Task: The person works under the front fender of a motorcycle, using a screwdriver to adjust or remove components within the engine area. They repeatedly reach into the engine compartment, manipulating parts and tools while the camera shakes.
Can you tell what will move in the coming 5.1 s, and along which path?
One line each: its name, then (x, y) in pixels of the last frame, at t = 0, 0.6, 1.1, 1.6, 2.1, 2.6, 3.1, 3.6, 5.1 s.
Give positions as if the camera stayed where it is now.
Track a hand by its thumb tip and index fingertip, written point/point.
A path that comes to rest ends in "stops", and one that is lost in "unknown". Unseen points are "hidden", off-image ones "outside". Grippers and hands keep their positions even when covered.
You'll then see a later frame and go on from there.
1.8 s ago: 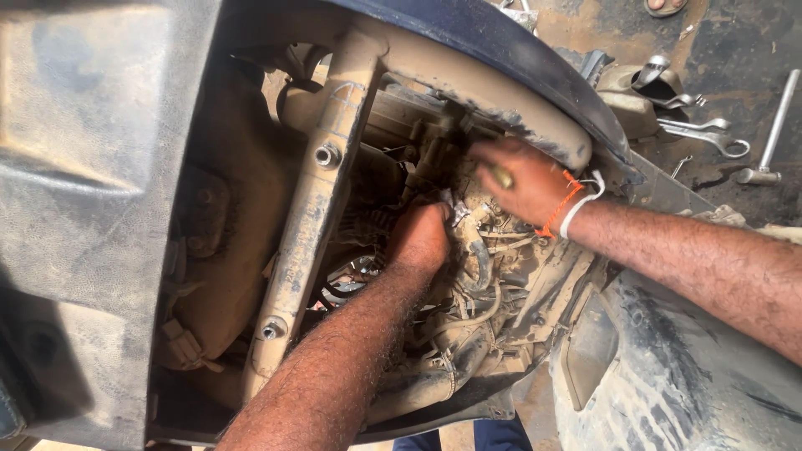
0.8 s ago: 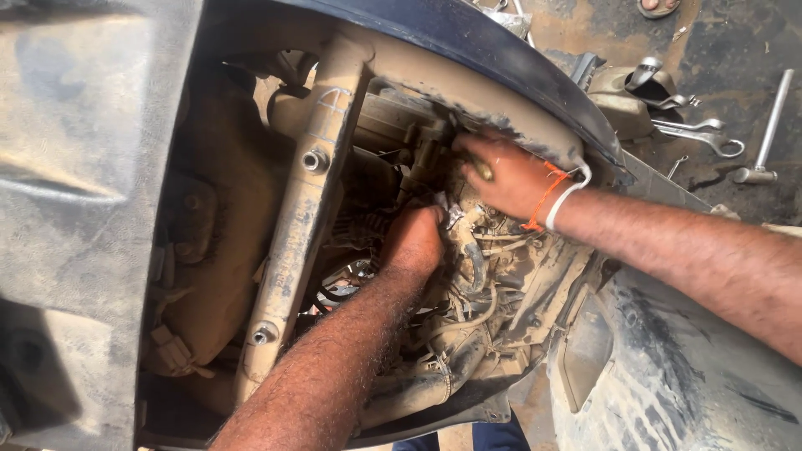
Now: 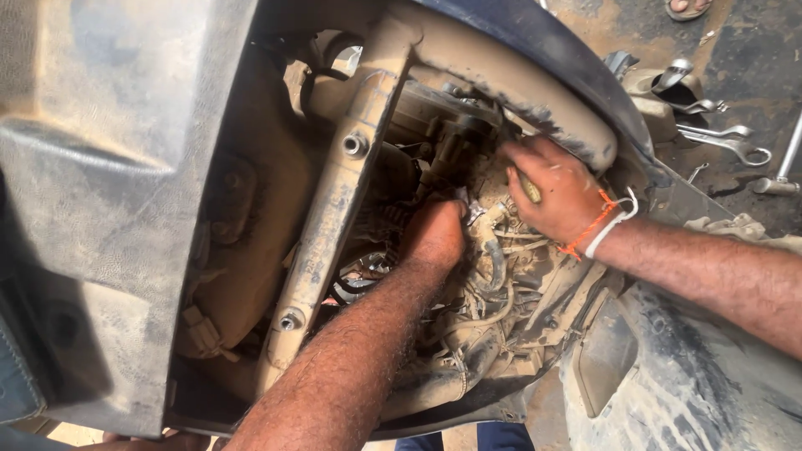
small brush with olive-green handle: (518, 167) (521, 169) (536, 199) (528, 199) (528, 198) (520, 202) (523, 197) (497, 255) (461, 281)
right hand: (512, 181)/(504, 154) (508, 181)/(505, 174) (517, 205)/(513, 198) (507, 198)/(499, 188) (502, 213)/(496, 206) (504, 208)/(498, 195) (509, 204)/(514, 188) (513, 276)/(507, 243) (472, 298)/(483, 260)

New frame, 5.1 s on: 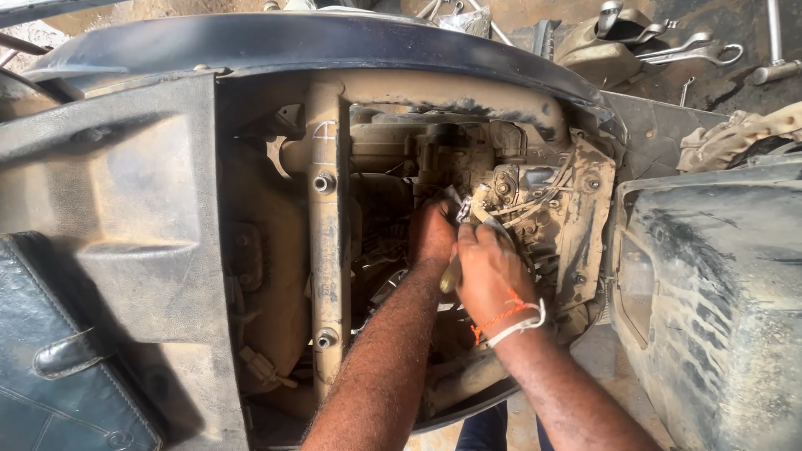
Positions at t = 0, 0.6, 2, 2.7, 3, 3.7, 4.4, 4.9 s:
small brush with olive-green handle: (456, 257) (476, 294) (480, 297) (527, 287) (518, 289) (537, 284) (532, 281) (524, 294)
left hand: (439, 206)/(458, 212) (447, 216)/(457, 220) (439, 204)/(451, 213) (440, 210)/(455, 219) (443, 213)/(455, 215) (449, 241)/(446, 210) (443, 230)/(448, 211) (441, 228)/(450, 207)
right hand: (470, 268)/(469, 233) (484, 312)/(466, 268) (467, 304)/(466, 285) (509, 281)/(510, 258) (502, 280)/(503, 260) (510, 273)/(512, 250) (518, 275)/(519, 254) (513, 286)/(505, 270)

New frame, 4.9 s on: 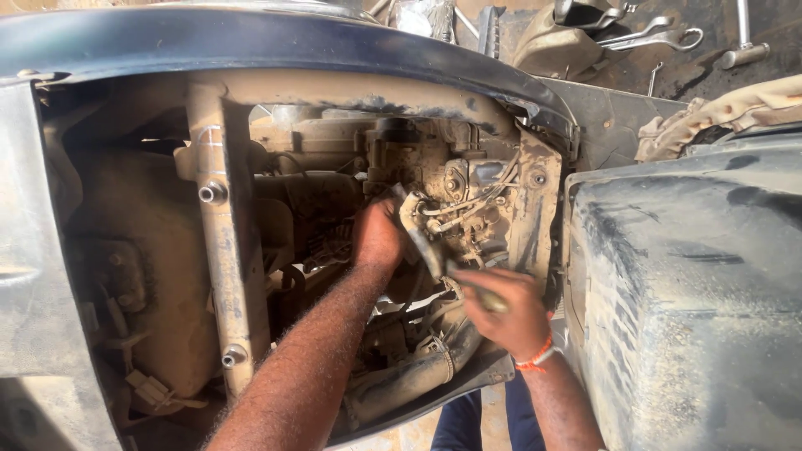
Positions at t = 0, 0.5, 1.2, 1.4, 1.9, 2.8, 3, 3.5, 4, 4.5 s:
small brush with olive-green handle: (479, 293) (509, 285) (512, 310) (501, 233) (404, 168) (435, 174) (433, 173) (427, 173) (435, 180) (431, 182)
left hand: (398, 224)/(407, 201) (400, 233)/(404, 210) (399, 240)/(406, 210) (390, 231)/(401, 210) (378, 217)/(386, 217) (397, 229)/(405, 214) (405, 240)/(405, 219) (403, 245)/(403, 217) (385, 240)/(412, 201) (390, 241)/(404, 219)
right hand: (467, 285)/(460, 269) (503, 282)/(500, 266) (491, 295)/(497, 276) (488, 245)/(498, 226) (394, 187)/(398, 182) (413, 187)/(393, 170) (423, 182)/(450, 188) (420, 173)/(431, 188) (428, 190)/(452, 205) (428, 190)/(456, 209)

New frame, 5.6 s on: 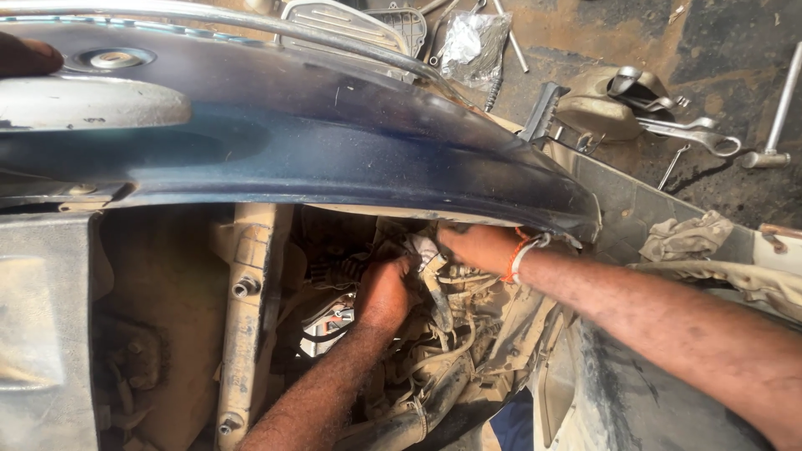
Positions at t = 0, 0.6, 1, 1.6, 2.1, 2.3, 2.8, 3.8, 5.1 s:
small brush with olive-green handle: (454, 228) (445, 234) (449, 236) (454, 231) (453, 228) (450, 231) (456, 219) (462, 226) (480, 239)
left hand: (392, 291)/(410, 261) (407, 289)/(414, 259) (399, 268)/(413, 267) (399, 287)/(410, 267) (405, 295)/(416, 268) (404, 299)/(414, 267) (400, 288)/(413, 262) (406, 276)/(415, 270) (411, 275)/(417, 267)
right hand: (441, 235)/(466, 263) (444, 244)/(452, 248) (446, 243)/(459, 257) (460, 245)/(464, 245) (443, 243)/(441, 240) (438, 255)/(430, 248) (443, 240)/(444, 236) (450, 243)/(444, 224) (462, 250)/(447, 236)

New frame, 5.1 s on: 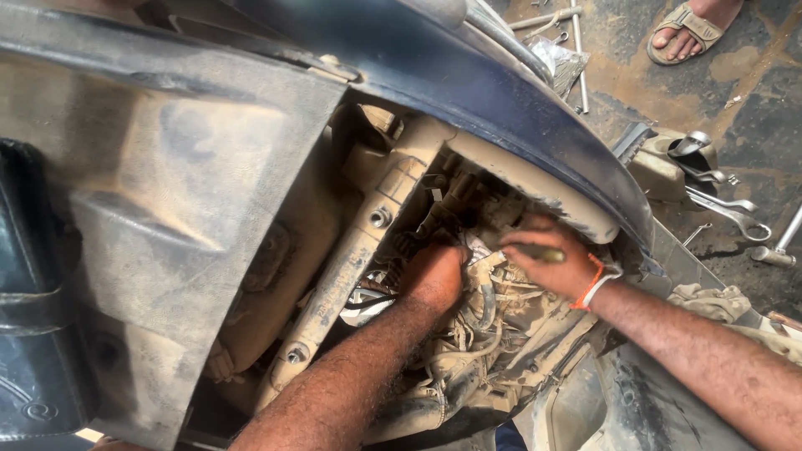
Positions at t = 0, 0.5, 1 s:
small brush with olive-green handle: (531, 249) (526, 226) (507, 221)
right hand: (509, 255)/(501, 239) (502, 245)/(509, 227) (493, 233)/(513, 238)

